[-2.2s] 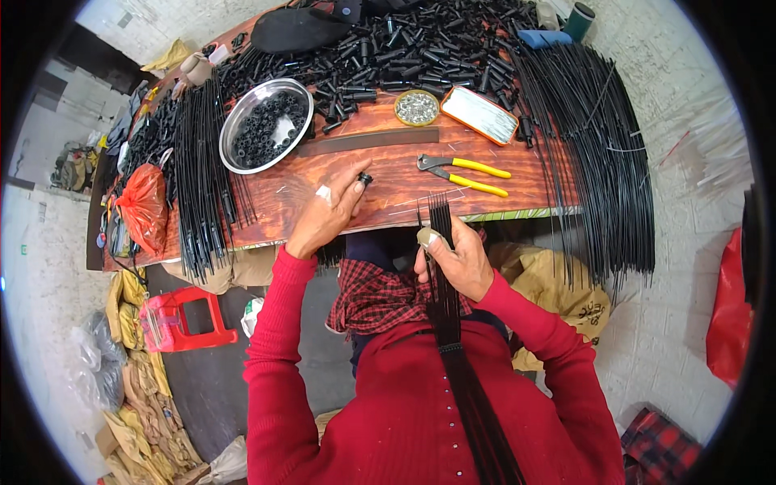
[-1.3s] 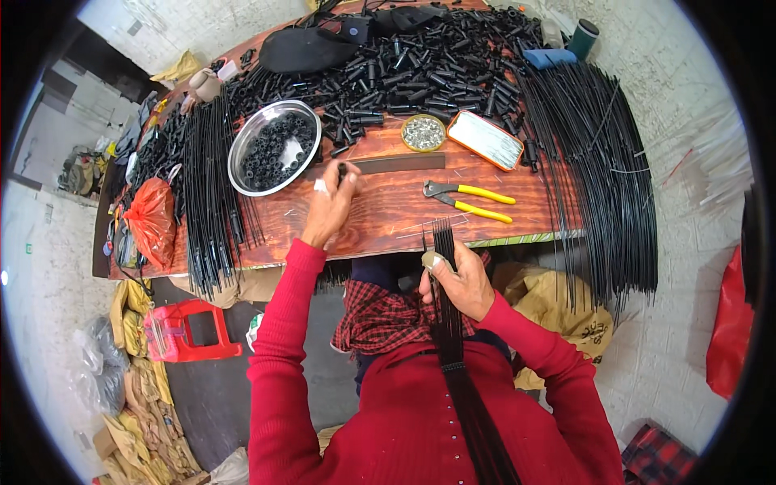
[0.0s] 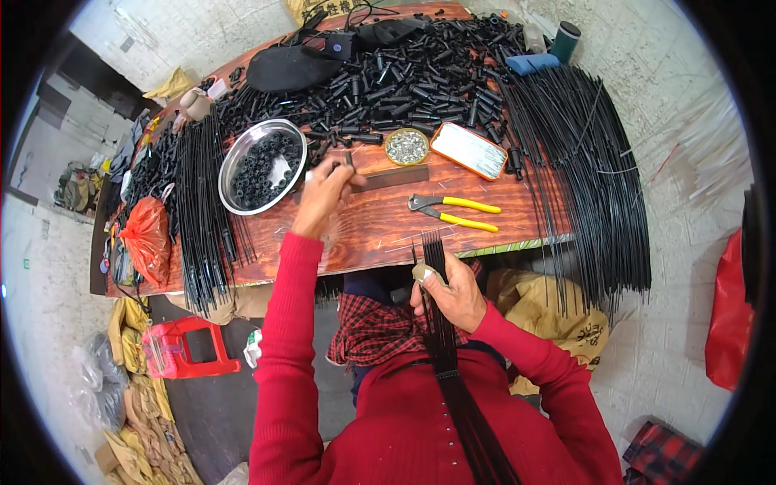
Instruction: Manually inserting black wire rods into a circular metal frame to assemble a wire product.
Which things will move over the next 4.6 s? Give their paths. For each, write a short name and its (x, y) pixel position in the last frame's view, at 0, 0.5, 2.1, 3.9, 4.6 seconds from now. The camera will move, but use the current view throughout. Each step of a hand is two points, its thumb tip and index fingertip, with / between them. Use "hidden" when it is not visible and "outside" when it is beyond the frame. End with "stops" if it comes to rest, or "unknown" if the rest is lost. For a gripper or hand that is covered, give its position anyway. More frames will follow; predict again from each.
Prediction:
long black plastic sleeve: hidden (345, 251) (362, 253) (359, 250) (356, 253)
short black plastic hub: (348, 160) (374, 232) (386, 244) stops
left hand: (346, 167)/(344, 165) (366, 243)/(382, 231) (380, 255)/(394, 234) (372, 243)/(381, 234) (374, 248)/(387, 234)
right hand: (420, 269)/(418, 269) (412, 277)/(406, 276) (417, 276)/(406, 269) (411, 272)/(399, 266) (409, 276)/(397, 261)

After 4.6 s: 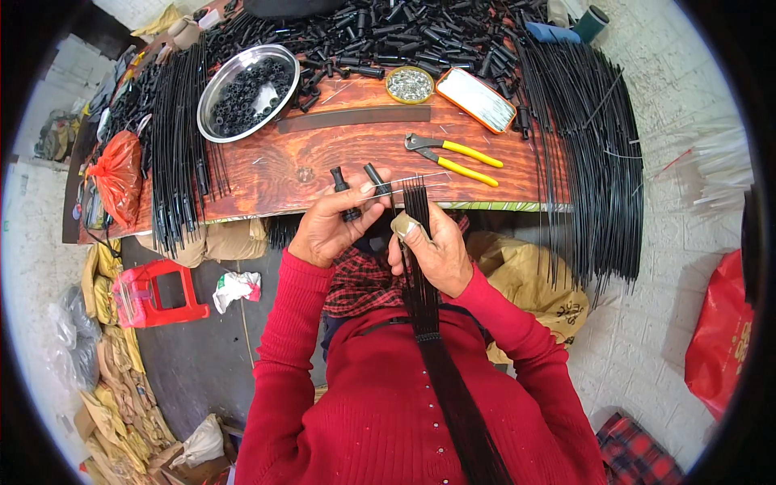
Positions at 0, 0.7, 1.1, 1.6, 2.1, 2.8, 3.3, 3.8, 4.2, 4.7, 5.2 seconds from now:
long black plastic sleeve: (343, 190) (348, 194) (348, 195) (336, 204) (335, 207) (333, 204) (324, 206) (323, 203) (316, 209) stops
short black plastic hub: (377, 181) (376, 185) (376, 187) (366, 192) (371, 187) (375, 184) (366, 186) (361, 188) stops
left hand: (364, 187)/(380, 174) (364, 189)/(375, 182) (363, 190)/(373, 188) (353, 199)/(371, 187) (346, 206)/(373, 184) (378, 205)/(381, 183) (370, 205)/(372, 182) (361, 208)/(366, 185) stops
right hand: (402, 221)/(389, 204) (399, 221)/(386, 216) (397, 225)/(382, 217) (388, 229)/(377, 220) (391, 229)/(379, 223) (392, 227)/(383, 217) (399, 228)/(388, 228) (395, 221)/(380, 234) (392, 226)/(379, 234) (391, 223)/(378, 235) (392, 225)/(367, 217)

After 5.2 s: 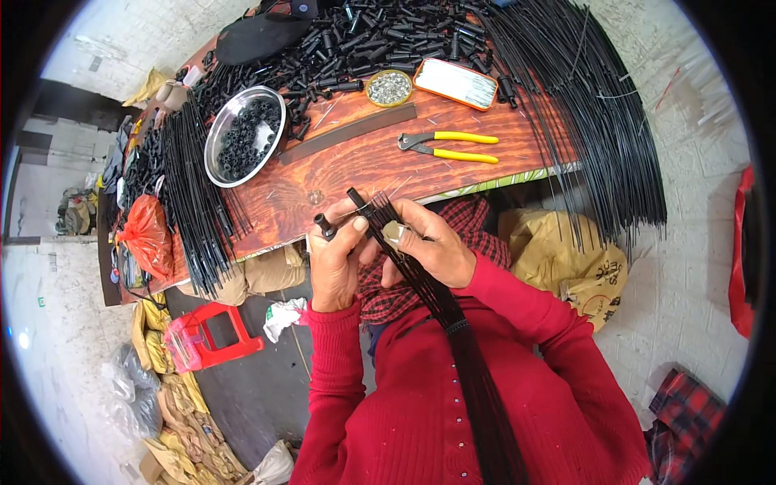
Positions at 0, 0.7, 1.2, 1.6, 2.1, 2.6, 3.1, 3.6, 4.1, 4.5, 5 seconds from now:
long black plastic sleeve: (325, 227) (323, 224) (334, 217) (344, 220) (328, 223) (333, 220) (335, 213) (330, 213) (330, 206) (314, 188) (328, 185)
short black plastic hub: (359, 201) (355, 207) (367, 196) (371, 195) (375, 195) (376, 195) (375, 196) (374, 196) (375, 193) (357, 209) (355, 211)
left hand: (360, 217)/(361, 197) (352, 225)/(355, 206) (363, 215)/(367, 196) (370, 214)/(374, 194) (356, 206)/(359, 207) (361, 206)/(350, 212) (369, 202)/(359, 213) (366, 204)/(367, 205) (356, 205)/(359, 195) (315, 186)/(331, 154) (324, 183)/(339, 156)
right hand: (392, 227)/(373, 224) (389, 231)/(370, 233) (398, 222)/(368, 213) (401, 217)/(370, 208) (403, 218)/(376, 207) (401, 218)/(373, 206) (397, 218)/(374, 207) (397, 216)/(374, 208) (396, 216)/(377, 209) (381, 227)/(362, 220) (379, 227)/(359, 221)

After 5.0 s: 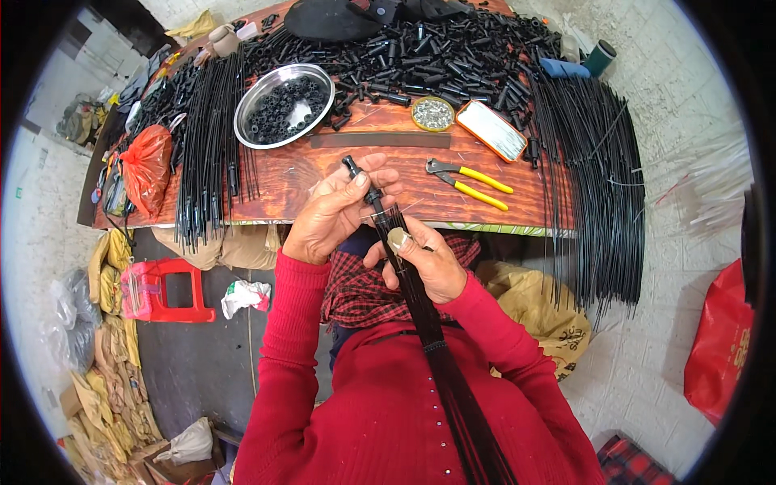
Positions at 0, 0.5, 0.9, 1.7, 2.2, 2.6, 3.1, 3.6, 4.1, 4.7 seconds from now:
long black plastic sleeve: (361, 179) (359, 185) (361, 188) (362, 193) (366, 190) (368, 192) (368, 192) (364, 195) (359, 203) (362, 179)
short black plastic hub: (378, 211) (374, 215) (375, 216) (375, 220) (378, 218) (379, 220) (380, 220) (378, 223) (377, 230) (377, 205)
left hand: (362, 176)/(379, 157) (367, 189)/(381, 164) (373, 199)/(385, 167) (370, 209)/(378, 173) (368, 207)/(371, 176) (372, 229)/(362, 178) (375, 231)/(362, 175) (372, 234)/(360, 176) (369, 242)/(359, 184) (368, 211)/(370, 166)
right hand: (398, 232)/(375, 222) (393, 233)/(372, 223) (394, 233)/(373, 224) (393, 234)/(369, 226) (400, 236)/(372, 223) (402, 236)/(375, 224) (402, 234)/(375, 223) (398, 236)/(372, 227) (395, 243)/(371, 239) (395, 220)/(371, 210)

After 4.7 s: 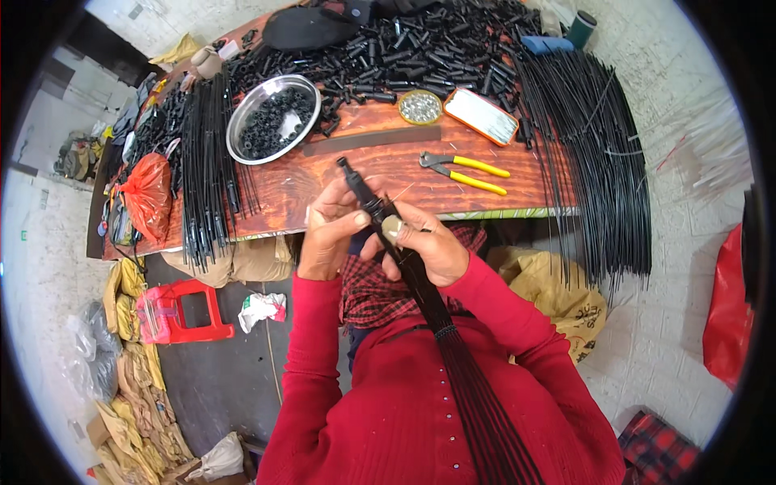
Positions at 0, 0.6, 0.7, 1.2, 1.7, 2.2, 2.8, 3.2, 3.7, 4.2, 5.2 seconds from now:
bundle of black wire rods: (445, 332) (367, 214) (366, 211) (349, 204) (352, 210) (356, 212) (365, 220) (363, 219) (364, 221) (364, 224) (361, 230)
long black plastic sleeve: (356, 184) (336, 121) (337, 122) (333, 128) (329, 128) (330, 134) (327, 137) (326, 134) (333, 133) (333, 139) (325, 151)
left hand: (366, 216)/(363, 170) (366, 173)/(336, 137) (361, 162)/(342, 133) (334, 152)/(333, 138) (340, 148)/(334, 140) (343, 156)/(338, 142) (339, 169)/(328, 147) (339, 164)/(330, 135) (347, 164)/(343, 140) (347, 169)/(339, 140) (349, 185)/(336, 152)
right hand: (392, 221)/(368, 214) (359, 151)/(355, 127) (355, 153)/(355, 125) (350, 166)/(355, 126) (349, 173)/(354, 132) (358, 178)/(362, 160) (357, 177)/(360, 180) (357, 174)/(359, 179) (365, 178)/(368, 176) (363, 190)/(371, 188) (361, 198)/(366, 188)

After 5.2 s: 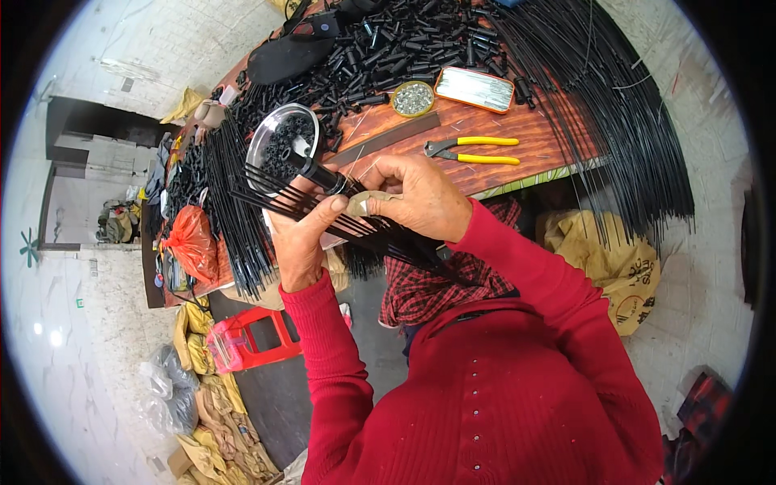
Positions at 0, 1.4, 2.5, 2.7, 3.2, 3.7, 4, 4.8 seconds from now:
long black plastic sleeve: (315, 172) (321, 156) (327, 153) (328, 153) (323, 167) stops
left hand: (343, 197)/(329, 169) (337, 180)/(326, 157) (346, 180)/(334, 157) (346, 182)/(337, 156) (354, 195)/(338, 165) (351, 195)/(334, 168) (348, 194)/(330, 167) (345, 193)/(333, 156)
right hand: (363, 205)/(367, 193) (371, 195)/(368, 185) (376, 191)/(380, 193) (377, 194)/(376, 196) (371, 199)/(373, 200) (375, 208)/(378, 201) (381, 203)/(383, 197) (373, 202)/(375, 199)

